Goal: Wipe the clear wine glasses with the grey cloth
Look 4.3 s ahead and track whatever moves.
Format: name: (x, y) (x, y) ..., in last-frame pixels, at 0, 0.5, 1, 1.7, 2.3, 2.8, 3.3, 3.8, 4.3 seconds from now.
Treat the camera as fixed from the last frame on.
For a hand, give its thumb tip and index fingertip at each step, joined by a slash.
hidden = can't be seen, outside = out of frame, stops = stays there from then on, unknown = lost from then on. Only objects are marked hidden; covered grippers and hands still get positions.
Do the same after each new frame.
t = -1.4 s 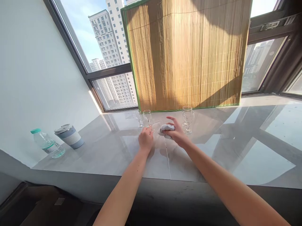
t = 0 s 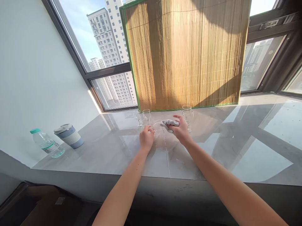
grey cloth: (170, 125) (170, 124) (171, 127) (166, 129) (165, 131) (165, 131) (165, 130) (169, 124) (173, 125)
clear wine glass: (158, 127) (152, 126) (169, 115) (172, 114) stops
clear wine glass: (147, 117) (147, 117) (147, 117) (147, 117) (147, 117) (149, 118) (157, 118) (160, 124) (161, 127)
left hand: (153, 131)/(152, 126) (154, 130)/(154, 129) (171, 121)/(169, 119) (148, 121)/(142, 122) (153, 121)/(149, 118) (153, 122)/(151, 120) (156, 123)/(155, 119) (154, 127)/(158, 121) (155, 127)/(160, 122)
right hand: (167, 125)/(173, 116) (168, 125)/(172, 116) (173, 128)/(167, 117) (169, 133)/(165, 125) (161, 134)/(162, 125) (167, 135)/(166, 126) (169, 134)/(167, 120) (171, 126)/(174, 114) (175, 128)/(176, 116)

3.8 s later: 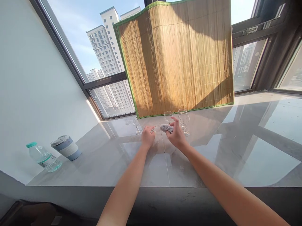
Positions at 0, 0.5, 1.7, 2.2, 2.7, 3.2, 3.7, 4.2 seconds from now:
grey cloth: (167, 129) (170, 130) (164, 134) (164, 134) (164, 133) (172, 125) (166, 133) (168, 127)
clear wine glass: (158, 129) (159, 132) (160, 133) (161, 133) (160, 133) (155, 125) (149, 125) (156, 131)
left hand: (152, 133)/(155, 127) (153, 133)/(158, 128) (154, 134)/(159, 129) (154, 135)/(158, 129) (154, 134)/(158, 129) (157, 130)/(156, 129) (157, 127)/(155, 127) (164, 132)/(162, 132)
right hand: (168, 131)/(171, 118) (173, 133)/(173, 120) (167, 136)/(165, 127) (166, 135)/(165, 126) (165, 135)/(165, 126) (171, 126)/(175, 118) (166, 134)/(167, 126) (167, 129)/(170, 120)

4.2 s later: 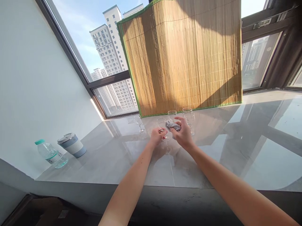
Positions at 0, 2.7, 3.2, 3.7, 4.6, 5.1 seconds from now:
grey cloth: (173, 126) (168, 130) (167, 131) (167, 131) (165, 133) (167, 130)
clear wine glass: (160, 130) (163, 133) (163, 132) (162, 132) (174, 121) (174, 121)
clear wine glass: (140, 124) (140, 124) (140, 124) (140, 124) (145, 122) (159, 129)
left hand: (168, 131)/(166, 131) (169, 141)/(173, 136) unknown
right hand: (171, 128)/(174, 119) (166, 132)/(167, 123) (166, 133)/(166, 123) (166, 134)/(166, 124) (167, 136)/(165, 127) (168, 132)/(168, 122)

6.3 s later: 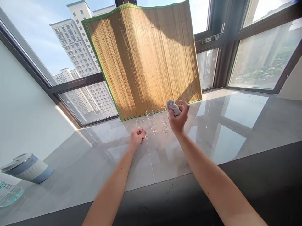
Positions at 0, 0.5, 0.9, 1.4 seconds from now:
grey cloth: (174, 108) (179, 112) stops
left hand: (146, 131)/(145, 130) (145, 136)/(144, 139) stops
right hand: (172, 111)/(179, 102) (178, 115)/(184, 109) (179, 115)/(184, 110) (179, 116)/(185, 112)

